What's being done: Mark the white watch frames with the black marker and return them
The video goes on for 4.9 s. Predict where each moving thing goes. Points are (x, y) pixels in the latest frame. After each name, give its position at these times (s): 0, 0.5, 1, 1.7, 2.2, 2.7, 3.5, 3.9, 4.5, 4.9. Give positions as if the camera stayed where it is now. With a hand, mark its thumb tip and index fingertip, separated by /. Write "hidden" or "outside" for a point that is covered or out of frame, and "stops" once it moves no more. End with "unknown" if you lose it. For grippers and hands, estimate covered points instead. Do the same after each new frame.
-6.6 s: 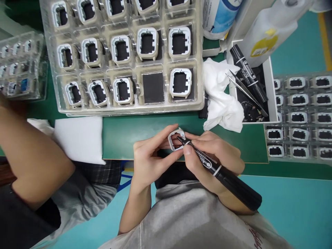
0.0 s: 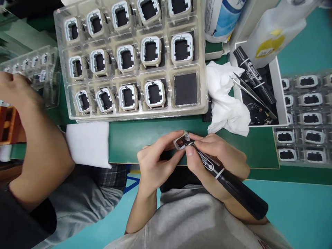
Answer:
black marker pen: (226, 178) (226, 179) (226, 179) (234, 183) (231, 184) (223, 180) stops
left hand: (183, 144)/(183, 134) (184, 145)/(182, 133) (184, 145)/(182, 134) (193, 153)/(181, 129) (189, 151)/(181, 124) (188, 149)/(181, 121) (186, 146)/(187, 130) (185, 146)/(186, 132) (184, 147)/(184, 133) (183, 146)/(183, 133)
right hand: (186, 145)/(186, 151) (186, 146)/(187, 150) (187, 145)/(188, 154) (191, 155)/(197, 151) (188, 154)/(193, 148) (193, 155)/(195, 148) (187, 147)/(186, 152) (188, 150)/(188, 154) (186, 148)/(187, 153) (186, 147)/(187, 157)

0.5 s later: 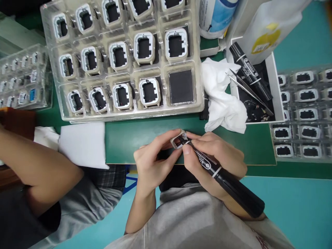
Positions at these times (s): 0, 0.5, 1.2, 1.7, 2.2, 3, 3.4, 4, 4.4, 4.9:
black marker pen: (223, 177) (223, 177) (232, 181) (229, 182) (220, 178) stops
left hand: (181, 144)/(180, 132) (182, 144)/(180, 133) (191, 152)/(178, 128) (187, 149)/(177, 122) (186, 148)/(178, 120) (184, 145)/(184, 129) (183, 144)/(183, 131) (181, 146)/(182, 132) (180, 145)/(181, 132) (179, 144)/(181, 132)
right hand: (184, 145)/(184, 149) (184, 144)/(185, 152) (188, 154)/(194, 149) (185, 152)/(190, 147) (190, 154)/(192, 147) (184, 146)/(183, 151) (185, 148)/(185, 153) (183, 147)/(184, 152) (183, 146)/(184, 156) (185, 145)/(186, 155)

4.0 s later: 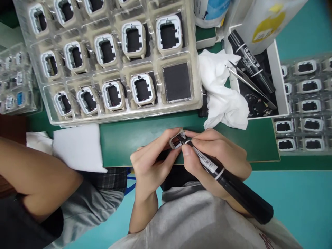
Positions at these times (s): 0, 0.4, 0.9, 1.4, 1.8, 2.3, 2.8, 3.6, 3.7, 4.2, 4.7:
left hand: (181, 145)/(180, 131) (180, 144)/(179, 131) (178, 144)/(179, 131) (182, 147)/(177, 128) (180, 146)/(177, 130) (180, 147)/(177, 130) (180, 146)/(176, 130) (180, 146)/(179, 130) (179, 146)/(178, 131) (201, 152)/(183, 121) (181, 146)/(177, 130)
right hand: (183, 147)/(183, 153) (182, 146)/(184, 157) (184, 145)/(186, 156) (183, 145)/(186, 158) (183, 144)/(186, 157) (182, 146)/(185, 157) (181, 142)/(184, 157) (182, 143)/(184, 158) (187, 142)/(190, 159) (184, 146)/(186, 160) (184, 145)/(187, 158)

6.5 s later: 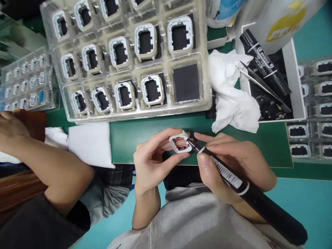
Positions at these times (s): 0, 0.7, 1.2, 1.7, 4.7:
black marker pen: (245, 190) (233, 189) (237, 194) (233, 194) (237, 168)
white watch frame: (181, 142) (180, 137) (181, 139) (181, 138) (184, 84)
white watch frame: (70, 66) (70, 66) (70, 66) (70, 66) (178, 136)
left hand: (195, 155)/(184, 131) (192, 147)/(182, 123) (196, 156)/(184, 119) (193, 150)/(184, 118) (201, 151)/(183, 123)
right hand: (197, 154)/(203, 154) (193, 152)/(195, 152) (196, 159)/(198, 158) (196, 158)/(196, 158) (220, 146)/(213, 140)

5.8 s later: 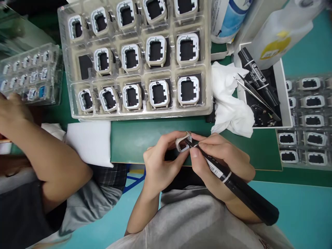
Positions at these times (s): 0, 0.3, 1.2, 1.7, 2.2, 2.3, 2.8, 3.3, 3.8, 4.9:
left hand: (189, 146)/(185, 135) (189, 147)/(187, 135) (194, 148)/(186, 135) (190, 145)/(185, 136) (190, 146)/(182, 137) (190, 146)/(182, 137) (187, 146)/(183, 137) (195, 149)/(183, 136) (192, 148)/(183, 137) (191, 149)/(185, 136)

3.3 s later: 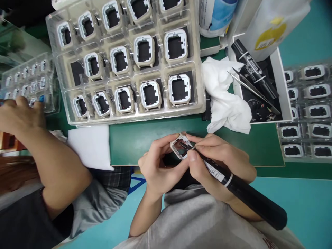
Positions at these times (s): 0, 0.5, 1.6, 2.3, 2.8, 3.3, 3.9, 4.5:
black marker pen: (232, 183) (230, 182) (228, 184) (229, 184) (241, 188) (237, 183) (222, 184) (223, 182)
white watch frame: (181, 147) (181, 145) (181, 144) (181, 145) (181, 147) (176, 144) (175, 142) (178, 141)
left hand: (192, 149)/(179, 136) (189, 148)/(179, 137) (188, 149)/(181, 136) (188, 149)/(181, 137) (201, 159)/(180, 135) (193, 154)/(176, 132) (189, 154)/(176, 121) (184, 150)/(177, 124)
right hand: (188, 151)/(188, 158) (188, 149)/(189, 157) (187, 151)/(187, 156) (187, 149)/(188, 156) (194, 158)/(198, 156) (189, 161)/(197, 149) (182, 153)/(186, 157) (184, 149)/(186, 155)

